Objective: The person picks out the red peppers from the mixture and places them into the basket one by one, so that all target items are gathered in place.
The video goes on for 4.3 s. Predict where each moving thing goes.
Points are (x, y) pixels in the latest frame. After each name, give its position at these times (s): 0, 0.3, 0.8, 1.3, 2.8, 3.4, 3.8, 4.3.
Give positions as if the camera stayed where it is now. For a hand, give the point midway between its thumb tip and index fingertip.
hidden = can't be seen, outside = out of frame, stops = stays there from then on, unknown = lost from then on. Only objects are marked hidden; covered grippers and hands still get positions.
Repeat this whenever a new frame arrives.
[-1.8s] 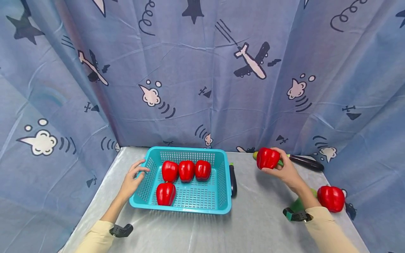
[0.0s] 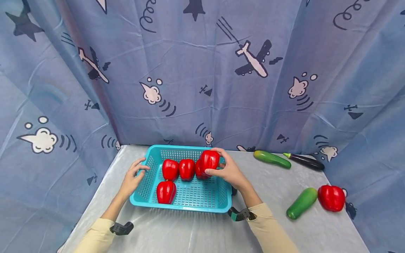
red bell pepper: (210, 162) (202, 165) (194, 171) (188, 176) (185, 187) (184, 190) stops
right hand: (215, 160) (207, 163) (198, 167) (193, 171) (190, 180) (191, 183) stops

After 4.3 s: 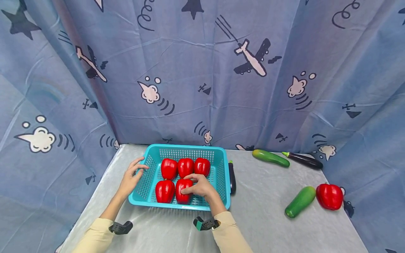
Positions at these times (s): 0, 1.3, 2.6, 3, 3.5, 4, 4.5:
right hand: (190, 184) (193, 174) (231, 166) (248, 167) (269, 173) (291, 171) (313, 174)

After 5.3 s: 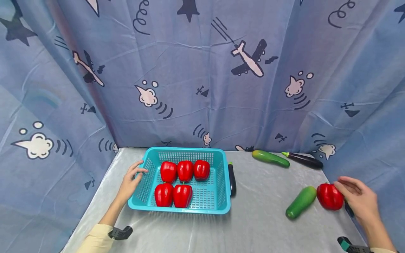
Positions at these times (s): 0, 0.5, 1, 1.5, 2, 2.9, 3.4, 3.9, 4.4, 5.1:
red bell pepper: (330, 196) (330, 196) (330, 196) (330, 196) (329, 195) (312, 179) (292, 173) (263, 168) (237, 167) (218, 174)
right hand: (340, 181) (343, 181) (337, 183) (335, 185) (337, 185) (319, 167) (299, 160) (271, 158) (242, 162) (222, 168)

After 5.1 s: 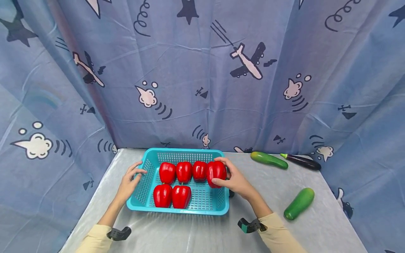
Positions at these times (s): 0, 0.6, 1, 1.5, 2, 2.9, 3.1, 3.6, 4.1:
red bell pepper: (216, 174) (203, 181) (199, 185) (198, 188) (197, 188) (199, 190) (199, 192) (200, 195) (201, 198)
right hand: (220, 169) (208, 176) (203, 179) (201, 183) (201, 183) (203, 185) (204, 187) stops

